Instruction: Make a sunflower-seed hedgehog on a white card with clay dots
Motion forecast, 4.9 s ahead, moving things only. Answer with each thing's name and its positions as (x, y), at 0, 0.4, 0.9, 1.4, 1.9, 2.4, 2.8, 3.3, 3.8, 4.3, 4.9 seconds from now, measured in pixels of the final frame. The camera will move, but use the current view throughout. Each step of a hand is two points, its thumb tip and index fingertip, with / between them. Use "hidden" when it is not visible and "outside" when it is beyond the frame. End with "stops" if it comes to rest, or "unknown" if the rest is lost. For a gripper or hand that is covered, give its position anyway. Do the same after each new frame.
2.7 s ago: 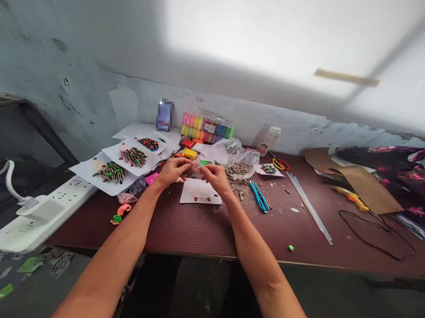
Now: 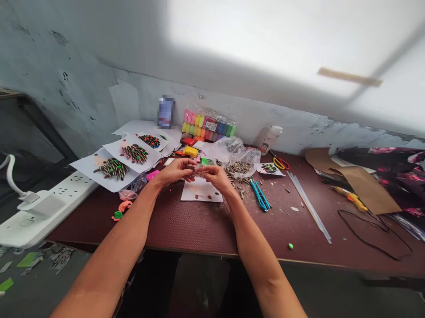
left hand: (198, 173)/(197, 167) (200, 173)/(195, 168) (201, 172)/(195, 167) (200, 173)/(194, 168) (197, 175)/(196, 168) (201, 173)/(196, 170) (202, 172)/(197, 169) (193, 165)/(190, 159) (190, 163)/(188, 158) (192, 163)/(191, 158) (199, 166)/(191, 165)
right hand: (199, 173)/(197, 174) (193, 173)/(196, 174) (196, 174)/(196, 176) (197, 173)/(195, 174) (198, 174)/(195, 174) (196, 173)/(194, 175) (197, 171)/(195, 173) (205, 161)/(203, 161) (201, 167)/(198, 168) (202, 169)/(201, 173) (204, 161)/(206, 167)

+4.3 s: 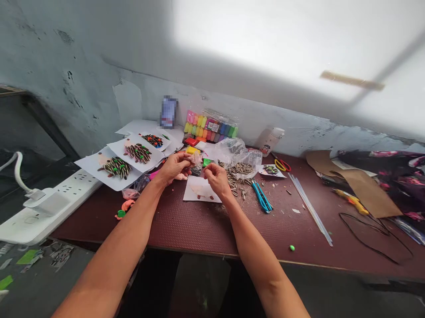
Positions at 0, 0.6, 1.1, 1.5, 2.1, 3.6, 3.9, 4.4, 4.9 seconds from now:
small plastic bag of brown clay: (196, 162) (197, 164) (198, 165) (197, 166) (188, 159) (181, 154) stops
brown clay dot: hidden hidden hidden hidden (203, 172) (195, 179) (194, 178) (194, 177) (191, 184)
left hand: (195, 163)/(193, 159) (202, 166)/(194, 166) (200, 171)/(197, 163) (201, 167)/(195, 169) (184, 160)/(186, 156) (187, 171)/(195, 171) (187, 174)/(193, 175) stops
right hand: (205, 170)/(204, 174) (206, 161)/(209, 168) (203, 166)/(212, 167) (197, 171)/(207, 168) (205, 164)/(205, 170) (195, 179)/(194, 180) (195, 182)/(191, 181) (195, 179)/(193, 179) (191, 182)/(189, 183)

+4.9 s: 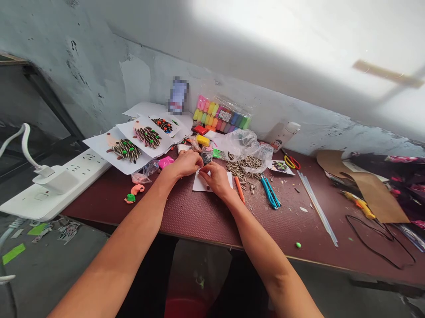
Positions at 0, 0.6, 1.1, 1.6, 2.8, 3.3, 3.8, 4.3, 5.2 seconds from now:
brown clay dot: (200, 174) (199, 173) (199, 174) (198, 175) (210, 179) stops
left hand: (196, 167)/(201, 168) (197, 166)/(202, 168) (196, 166)/(202, 168) (196, 167)/(201, 168) (199, 161)/(204, 161) (203, 153)/(207, 154) (212, 149)/(209, 150) (215, 160)/(210, 156) (215, 160)/(211, 162)
right hand: (200, 173)/(198, 173) (204, 174)/(196, 174) (206, 176)/(197, 178) (206, 176)/(197, 177) (217, 165)/(211, 159) (212, 160)/(206, 157) (215, 153)/(211, 157) (218, 155)/(213, 161) (212, 164)/(214, 166)

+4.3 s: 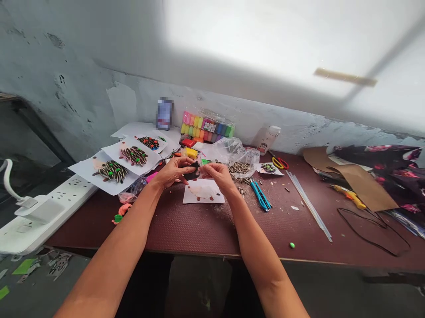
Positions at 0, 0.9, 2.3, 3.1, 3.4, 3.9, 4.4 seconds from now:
right hand: (202, 165)/(199, 170) (197, 174)/(200, 175) (196, 171)/(194, 168) (197, 171)/(193, 172) (198, 172)/(195, 174) (204, 162)/(205, 162) (202, 164)/(202, 167)

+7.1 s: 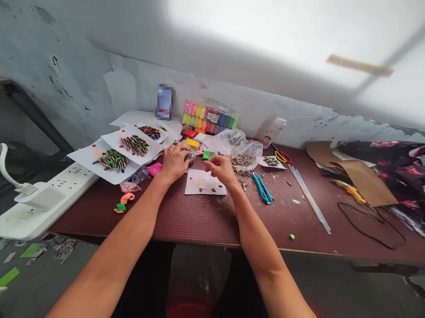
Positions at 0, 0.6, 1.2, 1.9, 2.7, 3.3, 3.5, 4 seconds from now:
black clay dot: (205, 163) (207, 165) (206, 173) (204, 175) (201, 178) stops
left hand: (189, 158)/(192, 154) (194, 157)/(198, 157) (194, 161)/(198, 162) (195, 163)/(198, 163) (194, 168)/(198, 169) stops
right hand: (201, 161)/(207, 166) (207, 166)/(206, 167) (207, 173)/(204, 172) (206, 177)/(202, 177) (203, 178)/(200, 180) stops

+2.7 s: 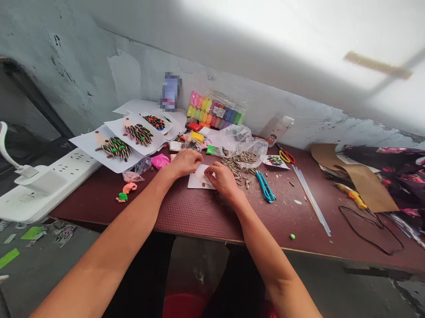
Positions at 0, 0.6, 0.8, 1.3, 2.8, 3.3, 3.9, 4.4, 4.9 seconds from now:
right hand: (206, 173)/(203, 175) (205, 174)/(202, 177) (205, 175)/(203, 176) (207, 175)/(203, 176) (211, 176)/(203, 175) (225, 165)/(219, 163) (229, 168)/(223, 167) (225, 171)/(219, 172) (229, 166)/(226, 166)

